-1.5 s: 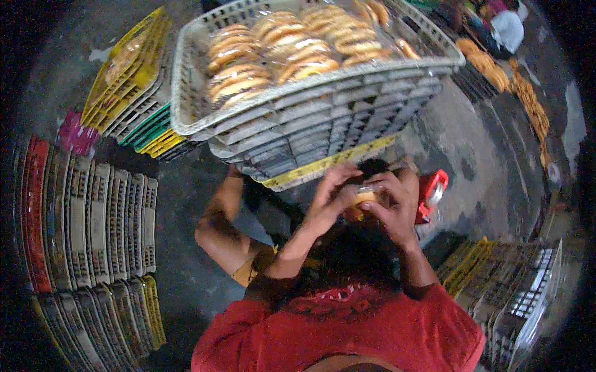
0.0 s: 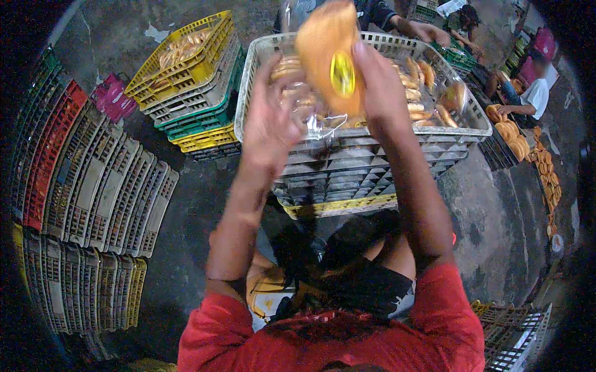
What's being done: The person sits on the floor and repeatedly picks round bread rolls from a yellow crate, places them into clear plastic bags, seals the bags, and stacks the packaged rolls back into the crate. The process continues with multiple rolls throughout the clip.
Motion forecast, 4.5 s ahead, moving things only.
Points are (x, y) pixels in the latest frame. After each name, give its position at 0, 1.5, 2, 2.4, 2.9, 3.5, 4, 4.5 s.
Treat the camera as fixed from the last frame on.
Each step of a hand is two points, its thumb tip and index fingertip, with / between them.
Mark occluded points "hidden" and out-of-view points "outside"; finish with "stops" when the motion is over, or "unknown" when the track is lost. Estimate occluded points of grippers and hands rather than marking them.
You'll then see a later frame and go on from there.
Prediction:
bagged bread roll with yellow sticker: (332, 58) (360, 246) (372, 260) (376, 241) (384, 249) (376, 246) (368, 251) (395, 116)
left hand: (308, 108)/(292, 62) (359, 216)/(365, 211) (377, 226)/(377, 225) (379, 223)/(379, 212) (384, 231)/(383, 223) (372, 237)/(373, 226) (359, 233)/(358, 226) (350, 119)/(353, 85)
right hand: (356, 46)/(335, 52) (367, 232)/(367, 224) (382, 226)/(383, 230) (387, 227)/(387, 226) (420, 234)/(422, 232) (414, 283)/(411, 288) (369, 254)/(377, 238) (417, 97)/(411, 105)

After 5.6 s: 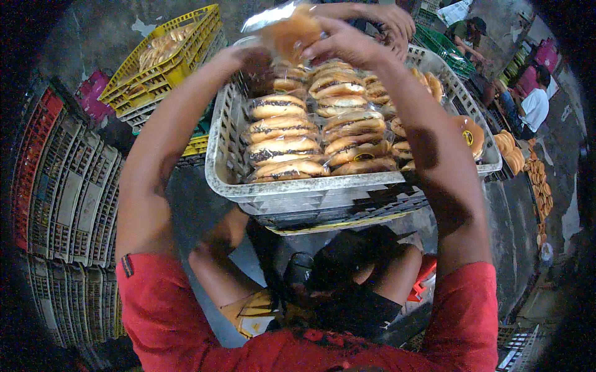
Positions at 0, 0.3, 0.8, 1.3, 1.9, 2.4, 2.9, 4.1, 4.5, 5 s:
bagged bread roll with yellow sticker: hidden (292, 55) (315, 68) (343, 228) (334, 276) (347, 285) (352, 281) (371, 289) (360, 287) (415, 163)
left hand: (280, 73)/(283, 63) (287, 34)/(284, 32) (302, 110)/(291, 106) (349, 275)/(336, 197) (338, 266)/(341, 253) (347, 259)/(348, 254) (353, 262)/(349, 259) (371, 278)/(375, 269) (363, 269)/(363, 258) (352, 141)/(318, 81)
right hand: (305, 55)/(294, 33) (299, 102)/(294, 86) (339, 55)/(324, 60) (389, 199)/(371, 204) (357, 261)/(353, 251) (355, 261)/(359, 261) (361, 265)/(362, 264) (392, 296)/(391, 292) (364, 290)/(371, 273) (413, 188)/(445, 132)

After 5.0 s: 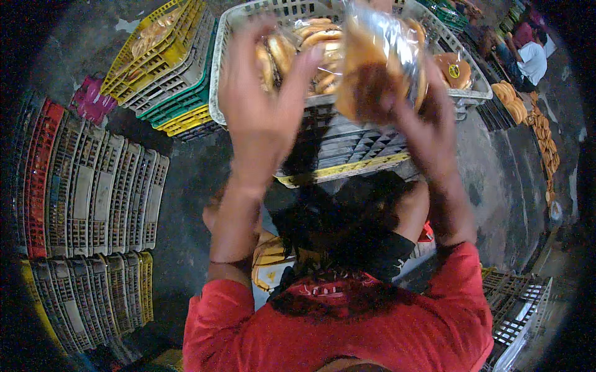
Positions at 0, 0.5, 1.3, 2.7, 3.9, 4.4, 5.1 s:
bagged bread roll with yellow sticker: (276, 60) (184, 61) (333, 194) (350, 220) (382, 212) (377, 214) outside
left hand: (313, 62)/(270, 20) (157, 87)/(145, 75) (339, 201)/(328, 171) (350, 188)/(348, 186) (385, 200)/(386, 191) (377, 200)/(376, 190) outside
right hand: (381, 92)/(400, 40) (259, 25)/(249, 6) (347, 179)/(345, 178) (359, 189)/(366, 192) (415, 247)/(417, 253) (380, 221)/(387, 205) (388, 45)/(400, 57)

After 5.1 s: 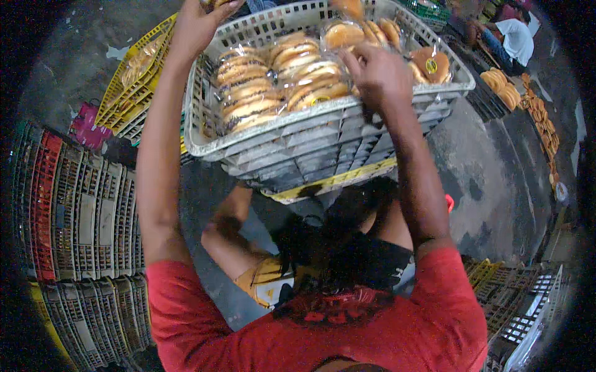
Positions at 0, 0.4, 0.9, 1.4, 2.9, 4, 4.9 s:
bagged bread roll with yellow sticker: (318, 95) (318, 95) (330, 135) (342, 175) (339, 229) (363, 224) (360, 220)
left hand: (233, 9)/outside (228, 44)/(225, 32) (304, 95)/(302, 93) (320, 233)/(300, 181) (331, 196)/(332, 191) (366, 208)/(365, 197) (364, 210)/(366, 200)
right hand: (348, 51)/(364, 60) (344, 51)/(357, 57) (365, 167)/(359, 173) (329, 170)/(320, 152) (347, 203)/(347, 203) (427, 209)/(427, 210) (375, 220)/(380, 208)

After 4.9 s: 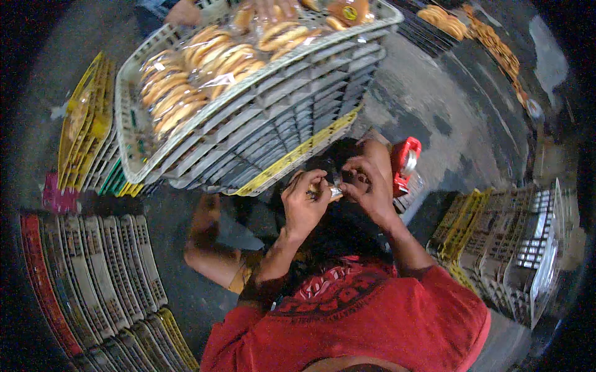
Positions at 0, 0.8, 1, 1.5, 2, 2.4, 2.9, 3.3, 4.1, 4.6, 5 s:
bagged bread roll with yellow sticker: (328, 192) (323, 170) (340, 148) (330, 190) (345, 191) (345, 198) (343, 198) (371, 128) hidden hidden hidden
bagged bread roll with yellow sticker: hidden hidden hidden hidden hidden hidden hidden hidden (179, 22) (304, 175) (302, 192)
left hand: (325, 182)/(323, 171) (331, 187)/(314, 158) (335, 188)/(324, 138) (330, 198)/(325, 181) (347, 205)/(344, 179) (336, 209)/(347, 189) (328, 212)/(343, 201) (338, 176)/(344, 153) (138, 40)/(146, 36) (300, 174)/(286, 147) (281, 177)/(288, 159)
right hand: (340, 188)/(341, 174) (323, 195)/(337, 154) (331, 171)/(343, 132) (409, 180)/(408, 184) (395, 199)/(395, 200) (367, 194)/(369, 186) (364, 185)/(365, 177) (361, 151)/(372, 118) (234, 50)/(234, 44) (315, 138)/(315, 150) (317, 153)/(318, 166)

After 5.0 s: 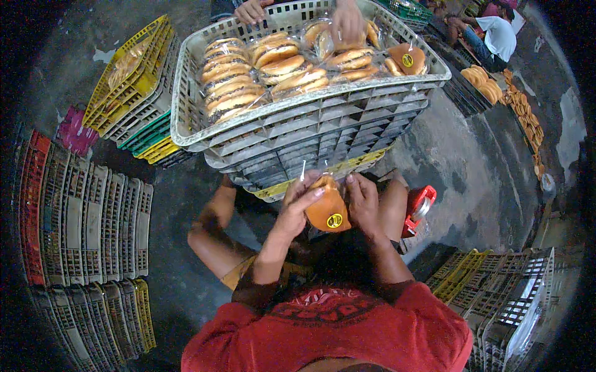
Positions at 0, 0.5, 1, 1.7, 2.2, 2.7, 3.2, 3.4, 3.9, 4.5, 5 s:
bagged bread roll with yellow sticker: (327, 206) (327, 212) (324, 219) (339, 224) (348, 208) (351, 218) (359, 215) (359, 214) (357, 217) (375, 40) (320, 77)
left hand: (315, 187)/(323, 174) (328, 202)/(327, 185) (317, 192)/(328, 190) (336, 191)/(336, 188) (346, 187)/(343, 184) (350, 198)/(345, 187) (359, 203)/(358, 189) (363, 207)/(362, 195) (358, 206)/(356, 189) (301, 49)/(303, 55) (308, 68)/(293, 58)
right hand: (349, 176)/(345, 188) (353, 167)/(347, 174) (329, 198)/(323, 200) (345, 193)/(349, 194) (354, 189)/(355, 186) (411, 205)/(410, 206) (397, 243)/(398, 242) (379, 218)/(379, 213) (358, 221)/(368, 205) (373, 69)/(385, 30) (340, 84)/(315, 64)

